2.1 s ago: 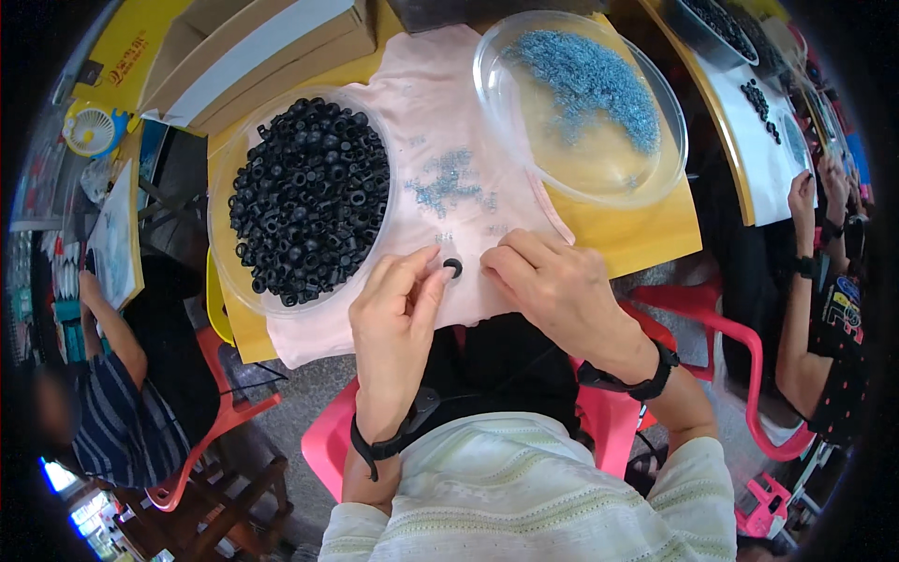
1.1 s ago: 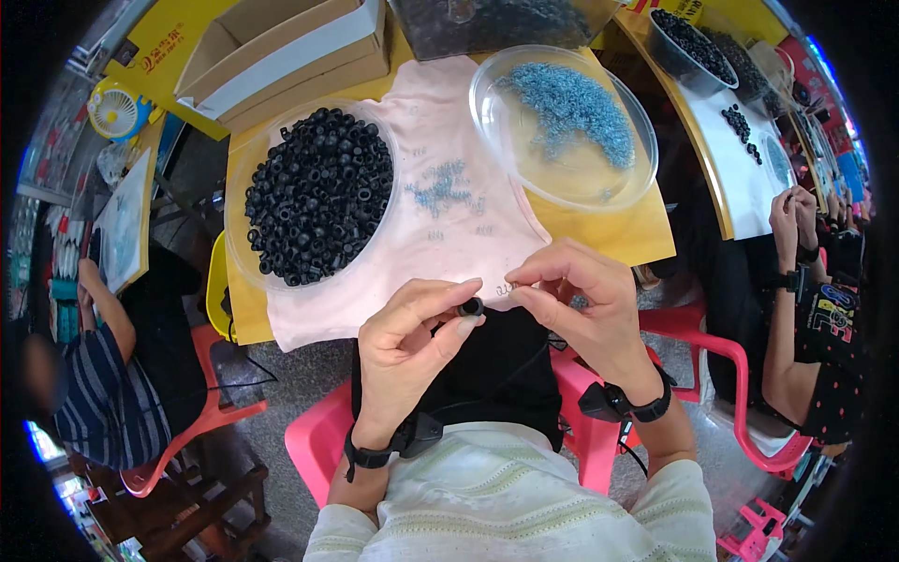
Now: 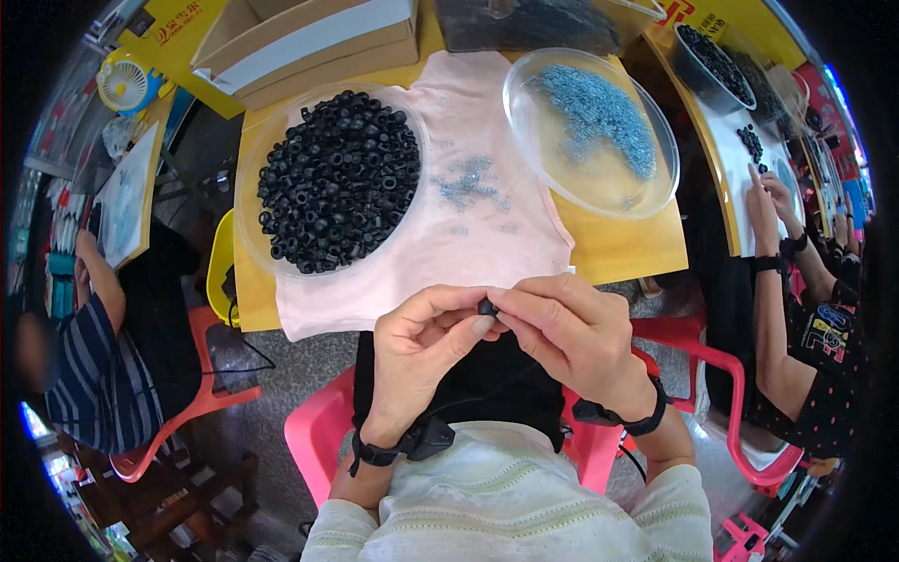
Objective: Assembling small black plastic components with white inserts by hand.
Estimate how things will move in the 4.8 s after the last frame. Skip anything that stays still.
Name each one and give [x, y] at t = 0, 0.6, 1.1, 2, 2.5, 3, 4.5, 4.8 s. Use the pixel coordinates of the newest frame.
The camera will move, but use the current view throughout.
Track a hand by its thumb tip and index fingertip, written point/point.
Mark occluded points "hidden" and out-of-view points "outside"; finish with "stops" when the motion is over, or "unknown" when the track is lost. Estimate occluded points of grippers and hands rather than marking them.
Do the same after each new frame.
round black plastic housing: [486, 306] [432, 353] [442, 348] [423, 314] [427, 320] [456, 303] [502, 281] [509, 285]
small metal spring: [481, 333] [435, 355] [446, 349] [425, 312] [427, 318] [457, 300] hidden hidden
small black plastic plunger: hidden hidden hidden [483, 250] [493, 264] [495, 278] [530, 274] [527, 274]
left hand: [481, 323]/[483, 291] [426, 363]/[431, 337] [434, 352]/[443, 333] [418, 322]/[423, 298] [418, 333]/[423, 310] [448, 313]/[452, 292] [492, 296]/[491, 268] [500, 301]/[499, 273]
right hand: [512, 323]/[503, 289] [422, 197]/[424, 186] [371, 184]/[368, 181] [495, 258]/[500, 242] [517, 274]/[520, 262] [508, 292]/[506, 275] [545, 276]/[533, 256] [542, 281]/[533, 262]

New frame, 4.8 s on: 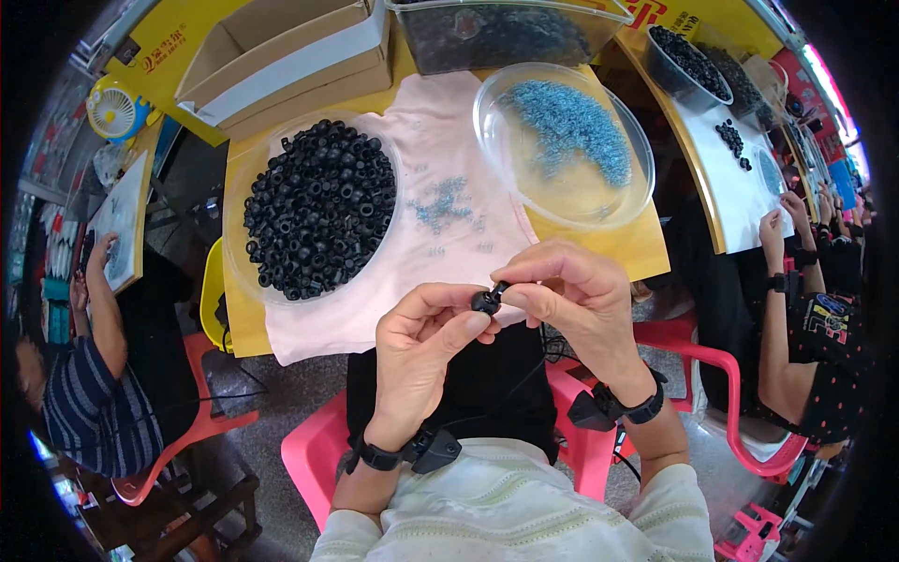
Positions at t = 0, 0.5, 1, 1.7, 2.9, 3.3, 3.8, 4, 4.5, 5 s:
round black plastic housing: [485, 302] [489, 304] [486, 302] [484, 301] [498, 324] [494, 328] [484, 318] [483, 309] [485, 352] [492, 264]
small black plastic plunger: [499, 291] [510, 285] [503, 285] [492, 287] [498, 310] [494, 316] hidden hidden hidden hidden
left hand: [476, 318]/[475, 291] [480, 320]/[478, 295] [479, 317]/[475, 293] [471, 309]/[476, 293] [472, 323]/[491, 320] [472, 320]/[487, 315] [464, 311]/[473, 303] [459, 307]/[483, 300] [462, 335]/[497, 331] [430, 307]/[481, 312]
right hand: [514, 296]/[504, 279] [519, 291]/[510, 271] [517, 290]/[508, 273] [503, 294]/[498, 275] [503, 332]/[511, 302] [495, 337]/[505, 311] [484, 330]/[482, 285] [484, 333]/[484, 277] [482, 374]/[483, 325] [484, 287]/[491, 237]

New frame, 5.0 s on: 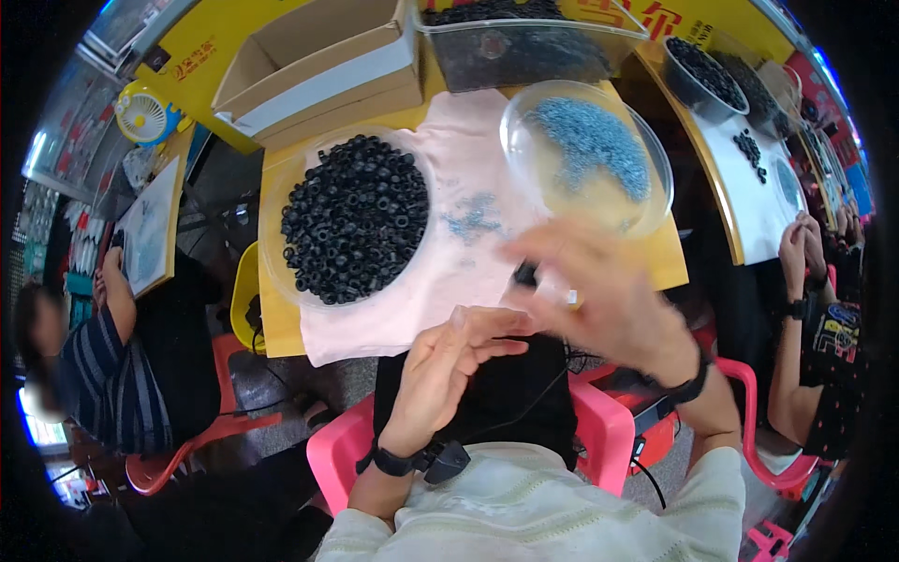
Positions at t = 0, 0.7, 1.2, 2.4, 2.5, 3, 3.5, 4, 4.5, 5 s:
round black plastic housing: hidden hidden hidden [472, 326] [477, 329] [478, 325] [446, 317] [458, 335] [448, 330] [461, 317]
small metal spring: hidden hidden hidden [500, 322] [499, 326] [469, 321] [446, 317] [459, 336] [450, 331] [464, 315]
small black plastic plunger: hidden hidden hidden hidden hidden hidden hidden hidden [409, 254] [484, 299]
left hand: [466, 314]/[512, 320] [360, 283]/[350, 260] [372, 266]/[362, 244] [468, 341]/[458, 308] [472, 344]/[462, 309] [472, 341]/[469, 308] [433, 324]/[443, 304] [446, 341]/[454, 322] [440, 331]/[445, 318] [450, 325]/[454, 303]
right hand: [517, 297]/[525, 251] [599, 22]/[585, 3] [512, 282]/[514, 270] [513, 327]/[502, 307] [511, 332]/[503, 311] [495, 341]/[483, 315] [461, 305]/[451, 281] [394, 256]/[396, 243] [421, 264]/[421, 247] [498, 302]/[485, 297]

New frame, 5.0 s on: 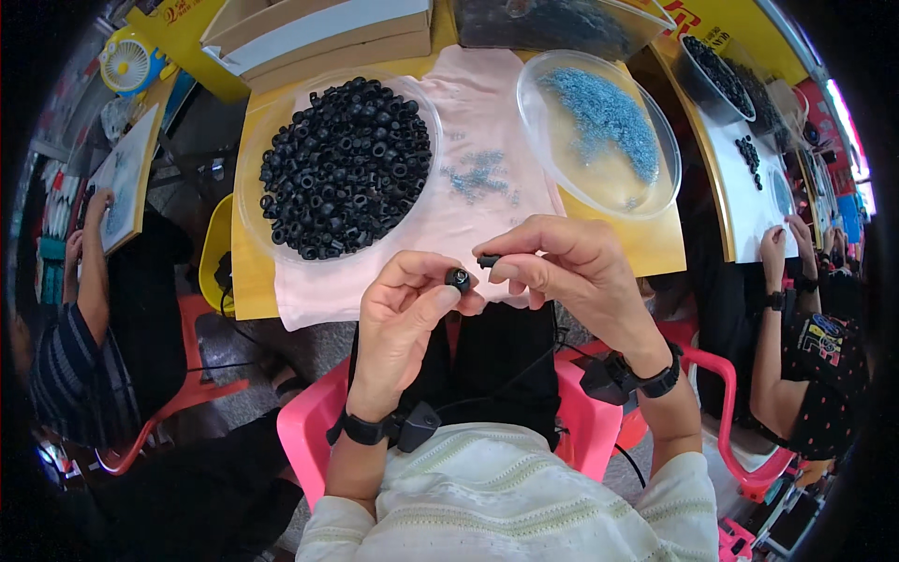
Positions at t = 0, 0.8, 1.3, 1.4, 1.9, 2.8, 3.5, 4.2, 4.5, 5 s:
round black plastic housing: [458, 281] [476, 284] [469, 282] [470, 281] [469, 284] [494, 298] [520, 287] [514, 301] [521, 298] [524, 311]
small black plastic plunger: [487, 261] [489, 276] [483, 274] [482, 273] [481, 269] [494, 284] [520, 275] hidden hidden hidden
left hand: [446, 288]/[450, 265] [472, 298]/[465, 268] [463, 296]/[461, 267] [464, 296]/[461, 267] [457, 293]/[458, 269] [478, 311]/[481, 288] [501, 282]/[513, 272] [501, 287]/[506, 285] [506, 285]/[520, 284] [512, 307]/[525, 302]
right hand: [504, 265]/[488, 259] [505, 272]/[497, 273] [500, 267]/[487, 266] [495, 270]/[485, 268] [492, 280]/[492, 260] [508, 314]/[508, 274] [525, 301]/[542, 277] [510, 315]/[517, 267] [514, 312]/[540, 287] [514, 326]/[538, 299]

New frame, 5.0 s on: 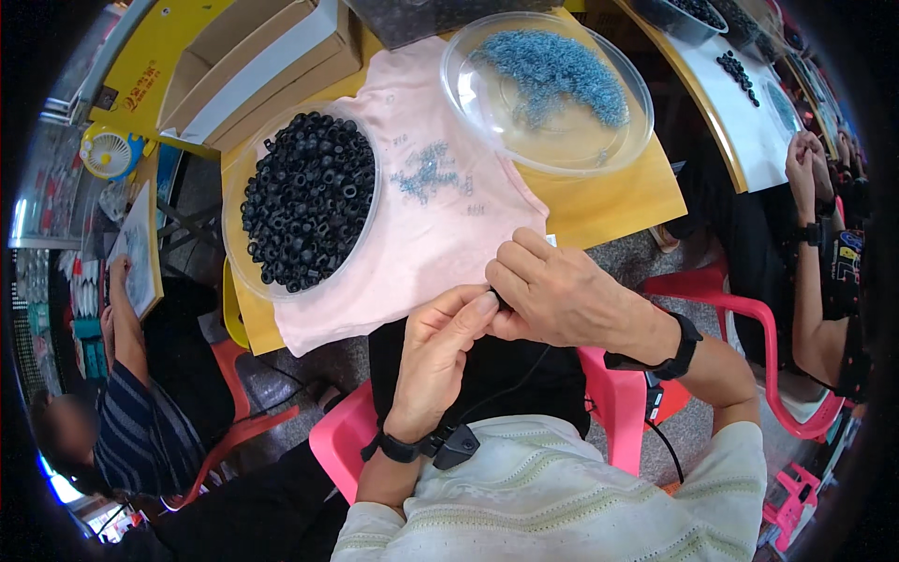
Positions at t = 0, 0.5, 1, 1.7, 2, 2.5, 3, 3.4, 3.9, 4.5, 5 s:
round black plastic housing: [499, 299] [487, 198] [462, 62] hidden hidden hidden hidden hidden hidden hidden hidden
round black plastic housing: hidden hidden hidden hidden hidden hidden [374, 278] [415, 300] [431, 299] [409, 316] [371, 368]
small metal spring: hidden hidden hidden hidden hidden hidden hidden [444, 284] [440, 298] [402, 338] [371, 370]
left hand: [481, 299]/[499, 290] [461, 302]/[481, 296] [311, 263]/[333, 240] [360, 228]/[353, 204] [358, 225]/[348, 209] [337, 237]/[321, 215] [371, 296]/[364, 257] [416, 317]/[405, 285] [429, 315]/[419, 279] [410, 331]/[399, 301] [361, 374]/[363, 352]
right hand: [493, 316]/[511, 284] [475, 324]/[501, 311] [446, 92]/[446, 56] [462, 44]/[476, 28] [497, 225]/[502, 213] [509, 228]/[506, 219] [514, 257]/[497, 241] [466, 296]/[470, 275] [457, 308]/[453, 290] [405, 311]/[419, 295] [344, 249]/[339, 241]

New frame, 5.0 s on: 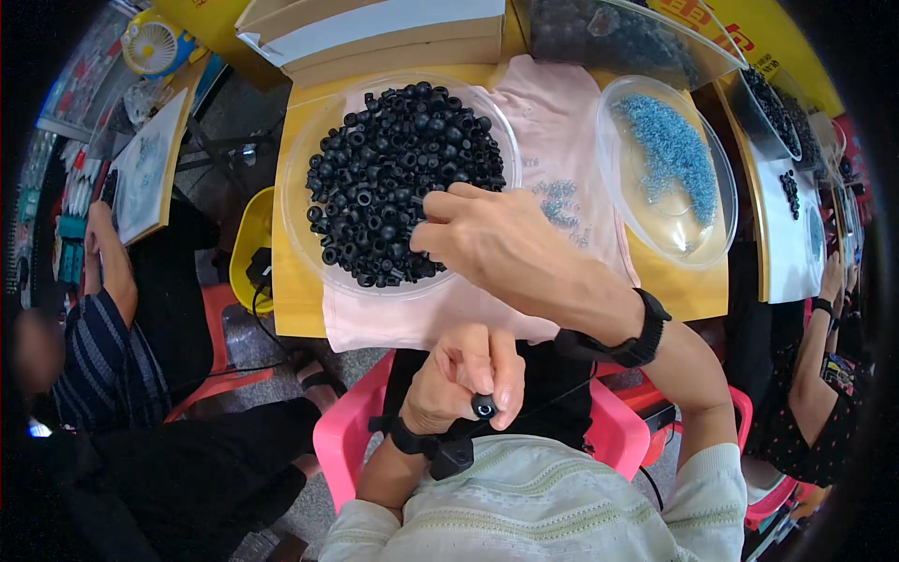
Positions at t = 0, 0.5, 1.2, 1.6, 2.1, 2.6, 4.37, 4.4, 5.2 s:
round black plastic housing: [483, 406] [509, 408] [501, 406] [481, 388] [503, 356] [562, 335] [586, 332] [586, 333] [575, 335]
small metal spring: [483, 409] [511, 410] [503, 407] [480, 388] [504, 355] hidden hidden hidden hidden
small black plastic plunger: hidden hidden [496, 239] [565, 276] [571, 283] [596, 331] [591, 316] [591, 317] [576, 325]
left hand: [473, 411]/[474, 386] [506, 416]/[498, 388] [490, 410]/[494, 385] [469, 395]/[471, 363] [494, 364]/[501, 332] [546, 350]/[546, 315] [567, 328]/[582, 312] [566, 332]/[583, 315] [560, 330]/[571, 326]
right hand: [444, 254]/[442, 244] [444, 240]/[438, 231] [521, 244]/[528, 235] [591, 274]/[602, 270] [575, 298]/[576, 285] [609, 332]/[598, 310] [590, 346]/[598, 313] [590, 347]/[598, 314] [573, 353]/[590, 328]

